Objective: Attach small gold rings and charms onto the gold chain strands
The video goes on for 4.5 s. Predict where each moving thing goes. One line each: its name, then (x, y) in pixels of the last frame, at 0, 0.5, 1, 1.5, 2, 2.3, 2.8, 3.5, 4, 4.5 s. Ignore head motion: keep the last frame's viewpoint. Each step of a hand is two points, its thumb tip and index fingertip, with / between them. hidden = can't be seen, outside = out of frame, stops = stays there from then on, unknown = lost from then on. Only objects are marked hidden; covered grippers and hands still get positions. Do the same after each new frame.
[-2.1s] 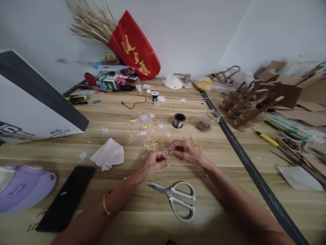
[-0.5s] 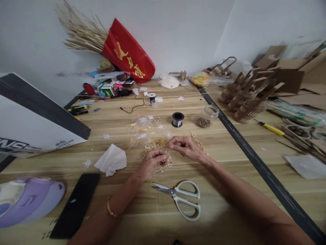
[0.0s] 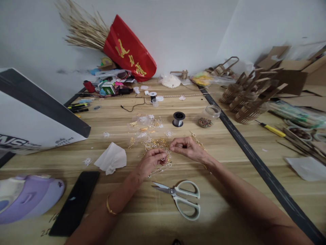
right hand: (170, 149)/(172, 152) (171, 148)/(172, 152) (170, 149)/(171, 152) (169, 151)/(170, 154) (172, 147)/(172, 150) (177, 141)/(176, 140) (169, 152)/(167, 153) (173, 149)/(172, 151) (173, 150)/(171, 147) (167, 153)/(168, 154)

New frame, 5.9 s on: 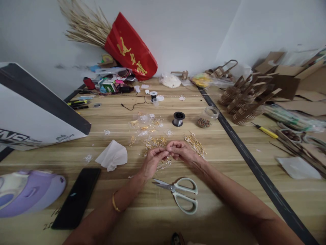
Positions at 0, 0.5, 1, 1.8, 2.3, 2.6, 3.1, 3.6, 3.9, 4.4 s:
left hand: (169, 153)/(169, 153) (169, 154)/(170, 155) (169, 161)/(171, 162) (170, 161)/(170, 164) (169, 159)/(171, 161) (168, 159)/(171, 160) (168, 161)/(170, 162) (169, 158)/(170, 158) (169, 155)/(170, 153) (170, 156)/(170, 152)
right hand: (168, 149)/(168, 152) (167, 150)/(168, 153) (178, 150)/(179, 153) (177, 154)/(177, 155) (177, 154)/(177, 155) (177, 154)/(177, 155) (176, 154)/(177, 155) (176, 155)/(177, 157) (174, 158)/(175, 159) (174, 159)/(175, 160)

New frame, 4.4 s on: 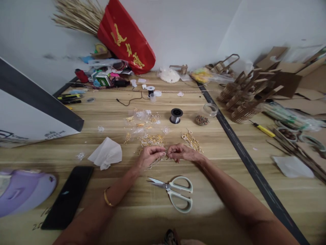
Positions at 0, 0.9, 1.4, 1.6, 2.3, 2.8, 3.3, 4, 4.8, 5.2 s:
left hand: (165, 155)/(166, 150) (165, 155)/(165, 153) (167, 156)/(165, 153) (167, 157)/(165, 154) (168, 159)/(167, 156) (167, 158)/(167, 158) (168, 160)/(167, 159) (168, 161)/(163, 162) (168, 162)/(165, 162) (168, 159)/(166, 159)
right hand: (169, 157)/(170, 158) (169, 160)/(169, 160) (169, 160)/(169, 161) (169, 160)/(168, 161) (168, 159)/(168, 160) (168, 160)/(168, 160) (168, 160)/(168, 160) (167, 160)/(161, 159) (167, 159)/(166, 161) (169, 156)/(168, 158)

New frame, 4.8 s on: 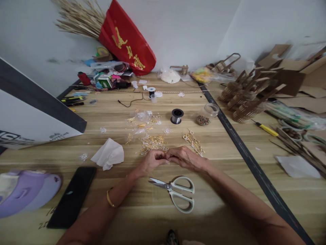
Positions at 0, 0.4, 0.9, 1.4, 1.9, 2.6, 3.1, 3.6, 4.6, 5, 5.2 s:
gold chain strand with rings: (167, 161) (168, 160) (168, 159) (168, 156) (167, 154) (166, 159) (166, 160) (166, 159) (165, 161) stops
left hand: (170, 163)/(167, 163) (170, 159)/(167, 159) (169, 157)/(166, 159) (167, 154)/(164, 155) (166, 153)/(163, 155) (168, 156)/(164, 157) (167, 158)/(165, 159) (169, 159)/(166, 160) (169, 158)/(167, 160) (170, 160)/(167, 160) (170, 163)/(167, 162)
right hand: (168, 159)/(168, 162) (170, 156)/(169, 158) (172, 153)/(171, 152) (181, 148)/(178, 149) (178, 147)/(179, 149) (173, 154)/(172, 154) (168, 158)/(167, 159) (167, 158)/(165, 159) (168, 157)/(165, 158) (168, 158)/(169, 158) (167, 159)/(170, 160)

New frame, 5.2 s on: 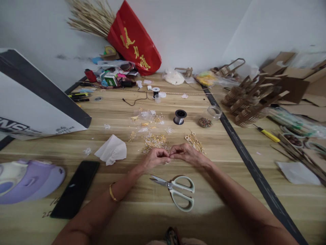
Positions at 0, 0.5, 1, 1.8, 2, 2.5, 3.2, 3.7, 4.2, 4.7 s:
left hand: (173, 161)/(169, 160) (171, 159)/(170, 159) (172, 161)/(169, 159) (170, 156)/(169, 158) (170, 157)/(169, 158) (170, 153)/(167, 154) stops
right hand: (170, 157)/(172, 159) (171, 157)/(173, 159) (170, 156)/(172, 159) (169, 154)/(172, 157) (169, 154)/(172, 157) (174, 148)/(173, 149) (169, 153)/(169, 154) (169, 153)/(169, 155) (169, 154)/(170, 155) (168, 156)/(168, 157)

